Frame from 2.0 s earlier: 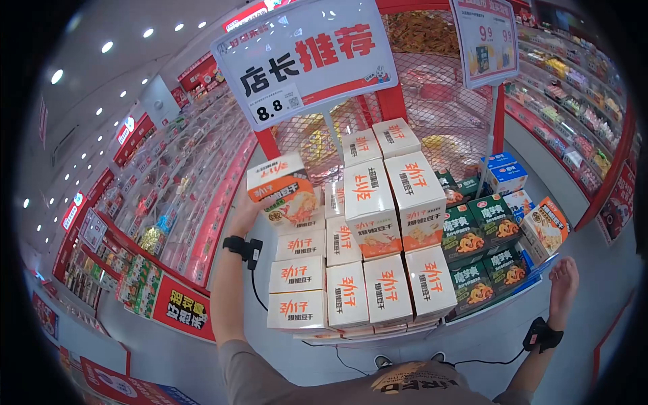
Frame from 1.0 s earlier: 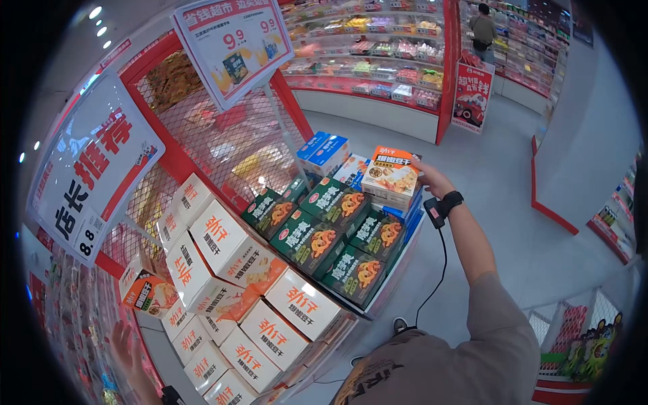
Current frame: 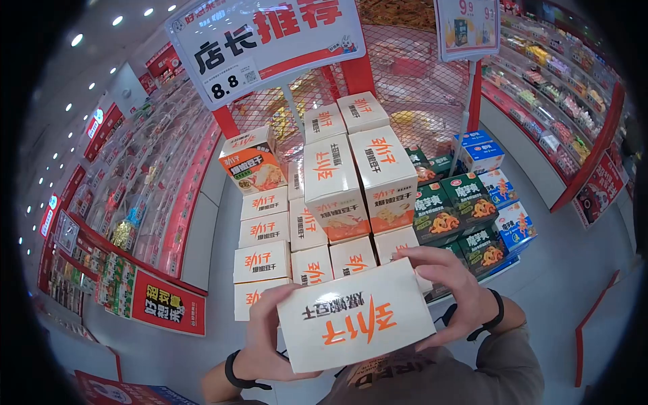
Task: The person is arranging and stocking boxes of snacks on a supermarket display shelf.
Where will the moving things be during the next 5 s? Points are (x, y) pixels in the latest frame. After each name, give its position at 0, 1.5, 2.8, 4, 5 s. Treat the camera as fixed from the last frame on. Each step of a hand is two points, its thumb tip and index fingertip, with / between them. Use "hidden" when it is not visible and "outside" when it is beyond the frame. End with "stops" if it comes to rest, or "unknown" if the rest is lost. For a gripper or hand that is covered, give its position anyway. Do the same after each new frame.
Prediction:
white and orange tofu snack box: (354, 316) (245, 166) stops
white and orange tofu snack box: (385, 175) (381, 170) (243, 208) (238, 193) (238, 193)
white and orange tofu snack box: (334, 185) (334, 185) (334, 185) (228, 247) (239, 248)
left hand: (327, 365)/(281, 283) (276, 248)/(279, 212) (230, 235)/(209, 193) (210, 271)/(192, 247) (244, 292)/(234, 270)
right hand: (413, 347)/(414, 270) (366, 199)/(390, 149) (352, 214)/(368, 160) (256, 267)/(227, 239) (278, 283)/(280, 230)

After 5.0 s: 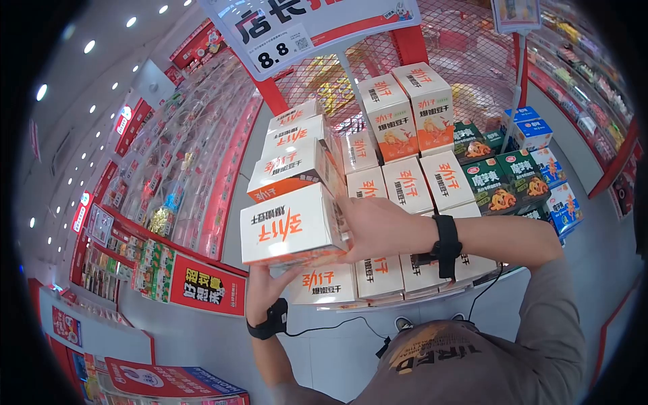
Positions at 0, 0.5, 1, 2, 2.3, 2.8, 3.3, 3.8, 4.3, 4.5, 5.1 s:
white and orange tofu snack box: (294, 226) (297, 256) (285, 223) (292, 220) stops
white and orange tofu snack box: (472, 262) (472, 262) (472, 262) (472, 262) (479, 230) (512, 189) (403, 156) (414, 145) (418, 147) stops
left hand: (300, 274)/(289, 250) (339, 289)/(272, 280) (369, 298)/(321, 261) (436, 288)/(436, 255) (434, 287)/(434, 254) (437, 287)/(434, 248) (440, 286)/(433, 244) (441, 287)/(433, 245) (441, 286)/(434, 243) (440, 287)/(434, 243) (432, 291)/(441, 245)
right hand: (342, 263)/(343, 205) (312, 238)/(301, 219) (324, 254)/(296, 204) (451, 282)/(463, 243) (467, 276)/(486, 236) (562, 222)/(577, 141) (414, 158)/(409, 114) (440, 156)/(418, 113) (441, 158)/(421, 116) (443, 151)/(426, 110) (458, 233)/(453, 202)

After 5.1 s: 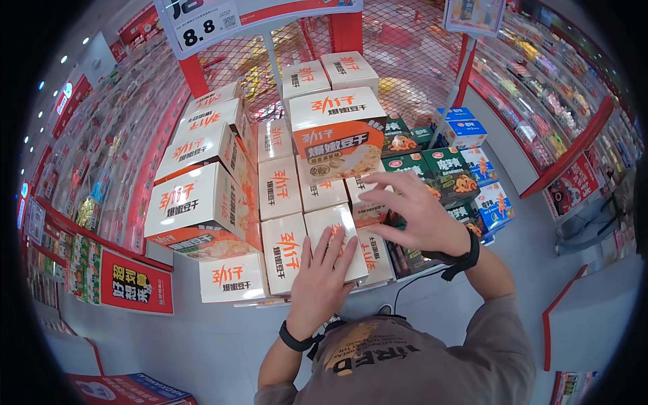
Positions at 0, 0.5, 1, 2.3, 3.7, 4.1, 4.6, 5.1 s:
white and orange tofu snack box: (338, 134) (338, 134) (341, 132) (384, 237) stops
green konjac snack box: (452, 174) (452, 174) (452, 174) (452, 174) (443, 177) (448, 176) (470, 182) (499, 169)
right hand: (374, 228)/(368, 195) (389, 257)/(386, 238) (357, 142)/(366, 87) (394, 286)/(415, 233) (453, 174)/(440, 153) (454, 168)/(447, 155) (482, 182)/(464, 158) (503, 143)/(491, 139)

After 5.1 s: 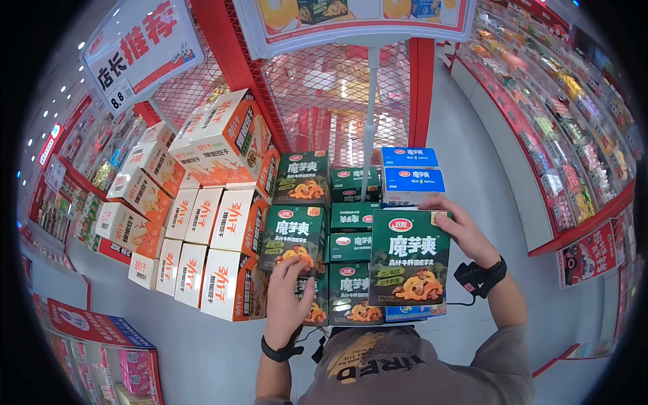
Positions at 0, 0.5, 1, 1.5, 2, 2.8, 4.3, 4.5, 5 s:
green konjac snack box: (409, 257) (420, 260) (422, 264) (406, 263) (407, 248) (413, 257) (431, 257) (428, 252) (425, 247)
green konjac snack box: (294, 237) (295, 238) (295, 240) (303, 255) (336, 271) (318, 309) (279, 361) (290, 362) (370, 311)
left hand: (312, 283)/(307, 269) (305, 264)/(274, 243) (319, 268)/(271, 234) (333, 280)/(283, 238) (354, 316)/(295, 282) (315, 334)/(293, 289) (260, 358)/(246, 332) (271, 360)/(257, 332) (357, 322)/(338, 284)
right hand: (431, 220)/(423, 207) (418, 231)/(419, 204) (395, 263)/(386, 234) (402, 275)/(389, 248) (375, 323)/(356, 237) (424, 239)/(436, 203) (454, 229)/(452, 223) (451, 222)/(450, 213) (402, 324)/(412, 250)

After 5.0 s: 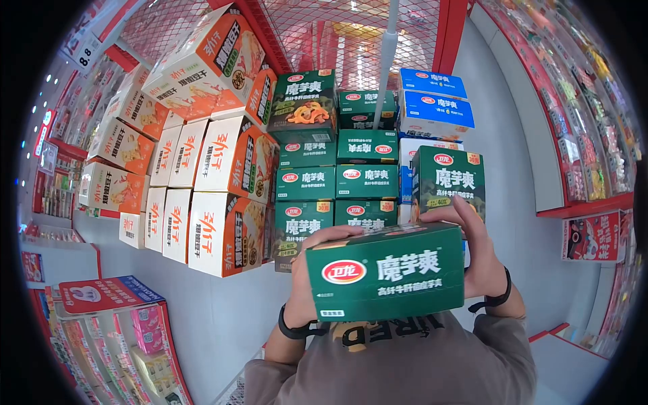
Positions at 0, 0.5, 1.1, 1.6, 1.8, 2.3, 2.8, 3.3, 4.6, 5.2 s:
green konjac snack box: (386, 271) (447, 267) (457, 265) (462, 265) (467, 268) (463, 275) stops
green konjac snack box: (367, 146) (367, 146) (378, 145) (381, 136) (374, 128) (420, 143) (423, 143) (349, 136) (367, 138) (366, 146)
left hand: (368, 283)/(347, 233) (333, 210)/(314, 172) (368, 163)/(372, 140) (371, 154)/(379, 114) (376, 157)/(351, 93) (334, 163)/(338, 126) (375, 149)/(365, 123) (310, 157)/(313, 160) (340, 161)/(340, 153) (338, 122)/(292, 95)
right hand: (422, 288)/(447, 196) (451, 282)/(470, 238) (462, 291)/(486, 238) (460, 292)/(485, 236) (467, 306)/(489, 233) (487, 232)/(512, 135) (488, 155)/(471, 112) (384, 168)/(374, 100) (393, 158)/(378, 124) (414, 188)/(396, 161)

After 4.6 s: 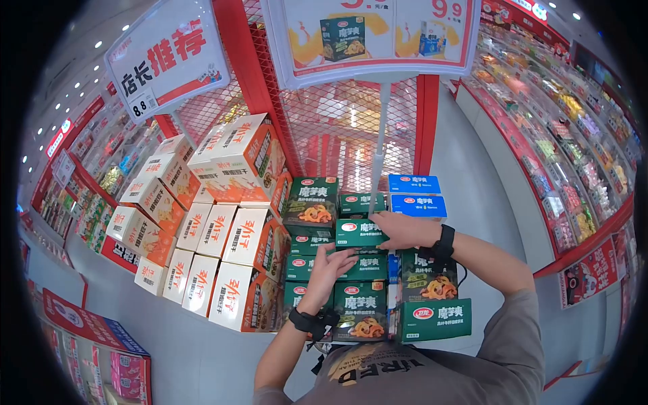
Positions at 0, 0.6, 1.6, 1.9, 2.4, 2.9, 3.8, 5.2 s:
green konjac snack box: (435, 320) (435, 320) (435, 320) (435, 320) (435, 320) (435, 320) (432, 319) (310, 260)
green konjac snack box: (312, 202) (313, 201) (319, 241) (343, 293) (338, 288) (353, 304) (318, 210) (314, 203)
left hand: (341, 250)/(340, 244) (339, 220)/(304, 195) (341, 263)/(304, 220) (360, 338)/(326, 275) (361, 322)/(316, 302) (349, 326)/(330, 285) (310, 193)/(288, 174) (305, 276)/(279, 255)
right hand: (381, 247)/(370, 221) (396, 267)/(382, 249) (379, 262)/(368, 245) (405, 307)/(383, 274) (366, 321)/(356, 256) (392, 317)/(357, 278) (451, 298)/(444, 279) (422, 284)/(426, 241)

